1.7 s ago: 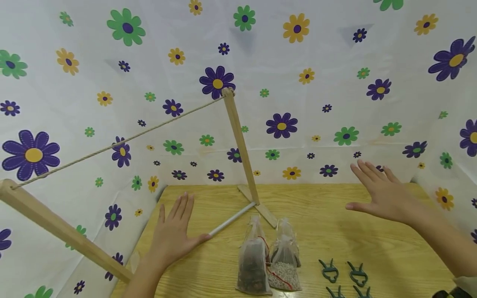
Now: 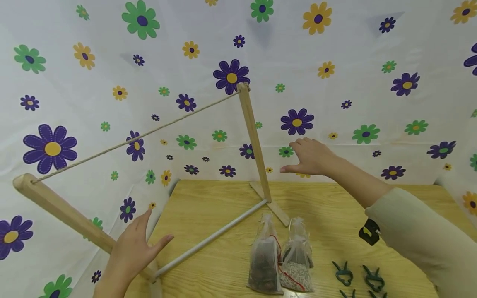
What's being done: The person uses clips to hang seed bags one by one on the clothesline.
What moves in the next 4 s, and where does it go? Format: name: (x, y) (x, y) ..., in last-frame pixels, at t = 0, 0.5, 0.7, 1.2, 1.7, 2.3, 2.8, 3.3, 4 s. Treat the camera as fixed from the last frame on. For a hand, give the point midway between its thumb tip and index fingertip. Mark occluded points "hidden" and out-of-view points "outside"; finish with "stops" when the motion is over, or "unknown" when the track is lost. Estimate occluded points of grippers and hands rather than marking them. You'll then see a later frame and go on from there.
wooden clothesline rack: (213, 237) (213, 237) (213, 237) (213, 237) (213, 236) (217, 234) (238, 221) (263, 212) (297, 207)
left hand: (160, 217) (151, 236) (138, 239) (106, 248) (108, 241) (109, 231) (139, 204) (167, 185) (209, 168)
right hand: (276, 157) (262, 159) (259, 156) (253, 152) (247, 152) (254, 149) (284, 142) (315, 138) (370, 143)

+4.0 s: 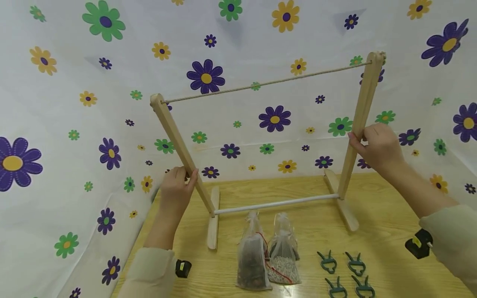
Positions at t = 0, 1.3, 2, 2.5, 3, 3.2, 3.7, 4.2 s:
wooden clothesline rack: (277, 204) (296, 206) stops
left hand: (189, 170) (216, 172) (240, 203) (253, 221) (265, 232) (268, 233) (271, 243) (271, 244)
right hand: (342, 136) (364, 152) (366, 185) (358, 209) (350, 231) (347, 243) (340, 252) (337, 247)

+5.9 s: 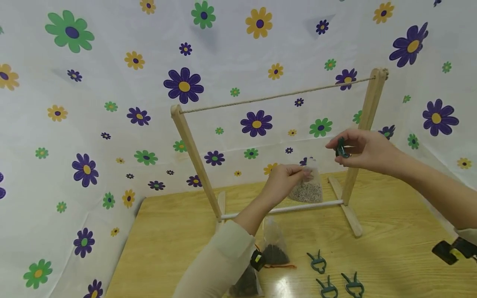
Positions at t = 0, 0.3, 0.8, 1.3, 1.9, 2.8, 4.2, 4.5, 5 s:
mesh bag of pale seeds: (307, 186) (317, 164) (327, 136) (339, 121) (340, 125) (332, 133) stops
green plastic clip: (341, 148) (347, 122) (366, 76) (347, 76) (342, 84) (338, 92) stops
left hand: (299, 170) (309, 148) (316, 116) (324, 98) (320, 99) (302, 155) (229, 232) (228, 240) (229, 251)
right hand: (319, 154) (324, 132) (343, 76) (325, 75) (320, 88) (338, 138) (311, 244) (304, 249) (302, 248)

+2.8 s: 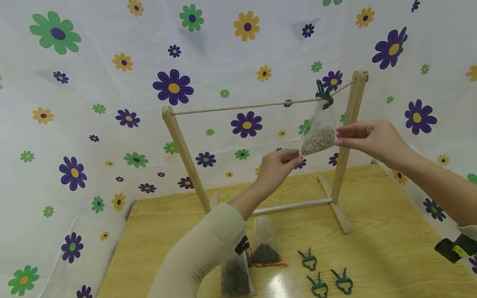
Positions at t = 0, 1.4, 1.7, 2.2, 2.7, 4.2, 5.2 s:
dark seed bag with red drawstring: (236, 275) (236, 275) (236, 275) (229, 270) (232, 271) (250, 237) (271, 175)
green plastic clip: (308, 260) (308, 260) (308, 260) (310, 259) (298, 240) (291, 202) (289, 130)
left hand: (290, 155) (221, 232) (220, 241) (222, 252) (222, 255) (245, 228) (259, 159)
right hand: (324, 137) (301, 242) (295, 247) (292, 247) (288, 237) (275, 205) (273, 137)

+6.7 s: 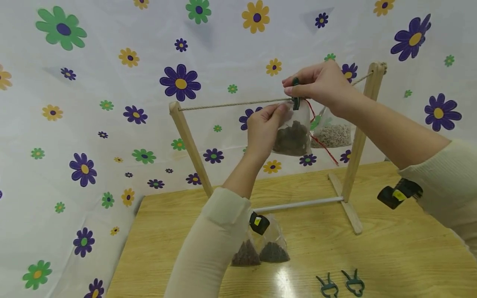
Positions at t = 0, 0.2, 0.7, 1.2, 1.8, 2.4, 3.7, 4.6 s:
dark seed bag with red drawstring: (292, 132) (292, 132) (292, 135) (295, 141) (290, 142) stops
green plastic clip: (296, 94) (294, 93) (295, 98) (289, 109) stops
green plastic clip: (354, 284) (354, 284) (354, 284) (354, 284) (354, 284) (354, 284) (355, 284) (327, 241)
left hand: (277, 109) (276, 109) (275, 114) (265, 130) (250, 169) (249, 198) (266, 232) (269, 236)
right hand: (275, 93) (275, 98) (281, 97) (302, 108) (315, 139) (319, 190) (332, 266) (311, 242)

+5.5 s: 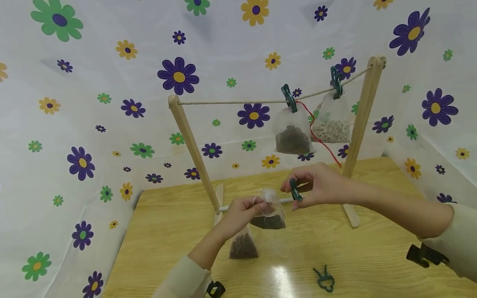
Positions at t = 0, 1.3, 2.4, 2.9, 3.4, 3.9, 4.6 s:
mesh bag of dark green seeds: (268, 212) (252, 145) (255, 133) (254, 135) (257, 140) (253, 140) (253, 140)
green plastic clip: (295, 190) (253, 90) (253, 96) (251, 97) (252, 104) stops
left hand: (259, 203) (242, 132) (241, 114) (236, 112) (242, 131) (236, 168) (230, 210)
right hand: (278, 196) (234, 89) (234, 94) (234, 102) (246, 92) (260, 125) (282, 196)

